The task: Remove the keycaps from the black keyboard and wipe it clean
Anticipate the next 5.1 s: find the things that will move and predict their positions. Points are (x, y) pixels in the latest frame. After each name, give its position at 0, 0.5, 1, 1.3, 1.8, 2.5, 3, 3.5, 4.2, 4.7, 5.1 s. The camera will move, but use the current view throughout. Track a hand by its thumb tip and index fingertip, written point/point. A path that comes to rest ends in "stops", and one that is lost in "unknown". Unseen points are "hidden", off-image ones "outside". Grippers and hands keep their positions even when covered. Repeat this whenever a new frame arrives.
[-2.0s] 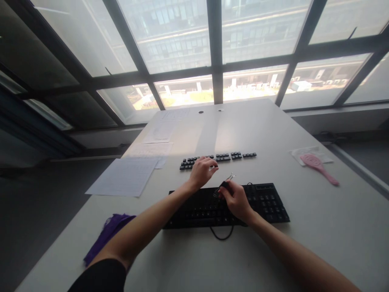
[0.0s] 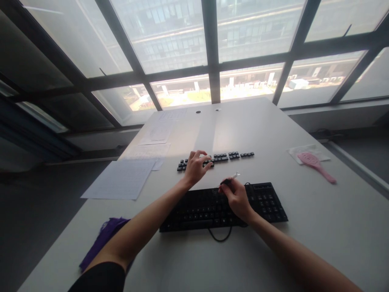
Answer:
keycap puller with black handle: (228, 181) (221, 187) (222, 198) (225, 192) (226, 187) (227, 182) (227, 184) (227, 183) (223, 190) (228, 195) (232, 191)
black keycap: hidden hidden hidden hidden (218, 197) (218, 166) stops
left hand: (211, 163)/(212, 161) (211, 198)/(215, 197) (219, 207)/(220, 202) (218, 206)/(220, 200) (216, 203)/(221, 200) (220, 168)/(220, 168) (218, 166)/(217, 165) (217, 166)/(217, 162) (216, 196)/(221, 196) (225, 206)/(225, 202) (223, 203)/(226, 199)
right hand: (222, 185)/(222, 187) (220, 193)/(220, 197) (222, 198)/(217, 204) (223, 195)/(221, 199) (222, 191)/(223, 195) (223, 187)/(224, 191) (223, 188)/(223, 191) (223, 187)/(224, 191) (224, 195)/(221, 200) (227, 196)/(224, 200) (229, 194)/(227, 198)

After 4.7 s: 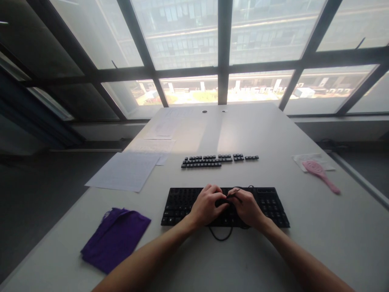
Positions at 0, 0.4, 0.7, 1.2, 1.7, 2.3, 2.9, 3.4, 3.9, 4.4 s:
keycap puller with black handle: (232, 195) (235, 192) (236, 188) (237, 186) (237, 186) (238, 185) (236, 189) (233, 199) (238, 195) (242, 188)
black keycap: hidden hidden (228, 195) (224, 169) (225, 164) stops
left hand: (227, 206)/(228, 202) (226, 203)/(228, 199) (225, 202)/(231, 198) (225, 171)/(225, 169) (226, 166)/(225, 166) (224, 165)/(224, 164) (226, 194)/(232, 195) (230, 207)/(232, 204) (233, 204)/(234, 201) (231, 198)/(233, 192)
right hand: (231, 196)/(227, 200) (233, 195)/(230, 198) (232, 192)/(233, 196) (234, 189)/(233, 193) (233, 190)/(233, 194) (234, 189)/(234, 193) (237, 193)/(234, 196) (235, 200)/(232, 207) (236, 195)/(234, 200) (238, 190)/(237, 193)

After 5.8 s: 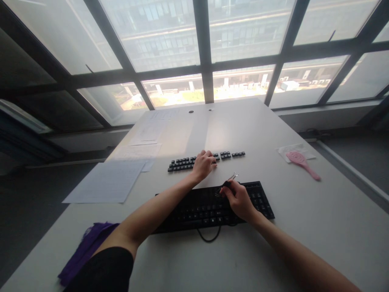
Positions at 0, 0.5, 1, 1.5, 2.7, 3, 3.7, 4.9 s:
keycap puller with black handle: (228, 183) (230, 182) (231, 182) (226, 196) (236, 187) (243, 183) stops
black keycap: hidden hidden hidden hidden (225, 196) (220, 192) (219, 162) (218, 162)
left hand: (216, 165)/(216, 164) (213, 163)/(213, 163) (217, 195)/(221, 194) (216, 199)/(223, 198) (225, 202)/(226, 193) (222, 199)/(220, 186) (221, 165)/(222, 163) (227, 189)/(232, 190)
right hand: (224, 188)/(223, 193) (226, 186)/(225, 189) (227, 187)/(227, 190) (226, 197)/(224, 204) (233, 190)/(231, 193) (237, 186)/(236, 188) (235, 186)/(235, 189) (239, 188)/(237, 191)

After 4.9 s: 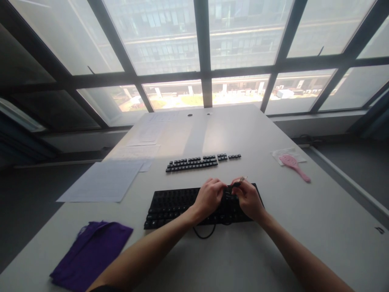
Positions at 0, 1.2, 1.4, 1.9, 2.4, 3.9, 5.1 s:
black keycap: hidden hidden (230, 193) (225, 177) (222, 167) (220, 162) (220, 162)
left hand: (223, 189)/(228, 190) (229, 198)/(230, 193) (229, 198)/(231, 193) (226, 179)/(226, 177) (223, 167)/(223, 168) (222, 193)/(226, 193) (235, 197)/(234, 193)

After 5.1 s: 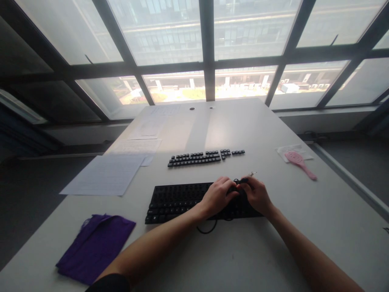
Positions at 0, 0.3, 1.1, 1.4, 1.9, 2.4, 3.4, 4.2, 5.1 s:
keycap puller with black handle: (244, 180) (246, 177) (244, 176) (245, 176) (245, 177) (241, 180) (246, 188) (251, 180) (252, 180)
black keycap: hidden (237, 186) (230, 159) (228, 157) stops
black keycap: hidden hidden hidden hidden hidden hidden hidden (242, 185) (232, 156)
left hand: (238, 194)/(237, 190) (236, 192)/(238, 186) (232, 161)/(232, 161) (229, 159)/(229, 160) (230, 163)/(232, 157) (233, 187)/(238, 189) (241, 199)/(240, 194) (239, 193)/(244, 191) (232, 157)/(232, 160)
right hand: (242, 183)/(240, 186) (243, 181)/(242, 184) (243, 179)/(242, 183) (242, 180)/(242, 184) (243, 180)/(243, 184) (242, 184)/(241, 188) (246, 189)/(242, 194) (248, 183)/(248, 186) (248, 183)/(248, 186)

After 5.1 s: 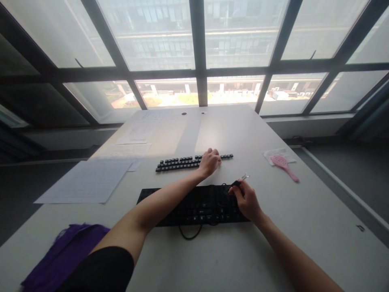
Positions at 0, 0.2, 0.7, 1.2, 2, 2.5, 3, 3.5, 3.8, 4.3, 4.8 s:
keycap puller with black handle: (237, 183) (240, 182) (238, 183) (234, 192) (235, 190) (237, 188) (241, 183) (242, 181) stops
black keycap: hidden hidden hidden hidden hidden hidden hidden (233, 190) (231, 183) (225, 161) (224, 161)
left hand: (220, 161)/(220, 164) (222, 162)/(221, 162) (229, 192)/(231, 193) (228, 199)/(233, 197) (233, 204)/(233, 198) (233, 202)/(231, 198) (233, 197)/(233, 193) (231, 196)/(234, 194) (231, 185)/(231, 181) (226, 162)/(226, 163) (222, 162)/(222, 160)
right hand: (233, 186)/(233, 189) (236, 184)/(235, 187) (237, 188)/(236, 190) (235, 193)/(232, 199) (236, 194)/(233, 197) (237, 192)/(233, 194) (238, 186)/(237, 190) (238, 186)/(237, 187) stops

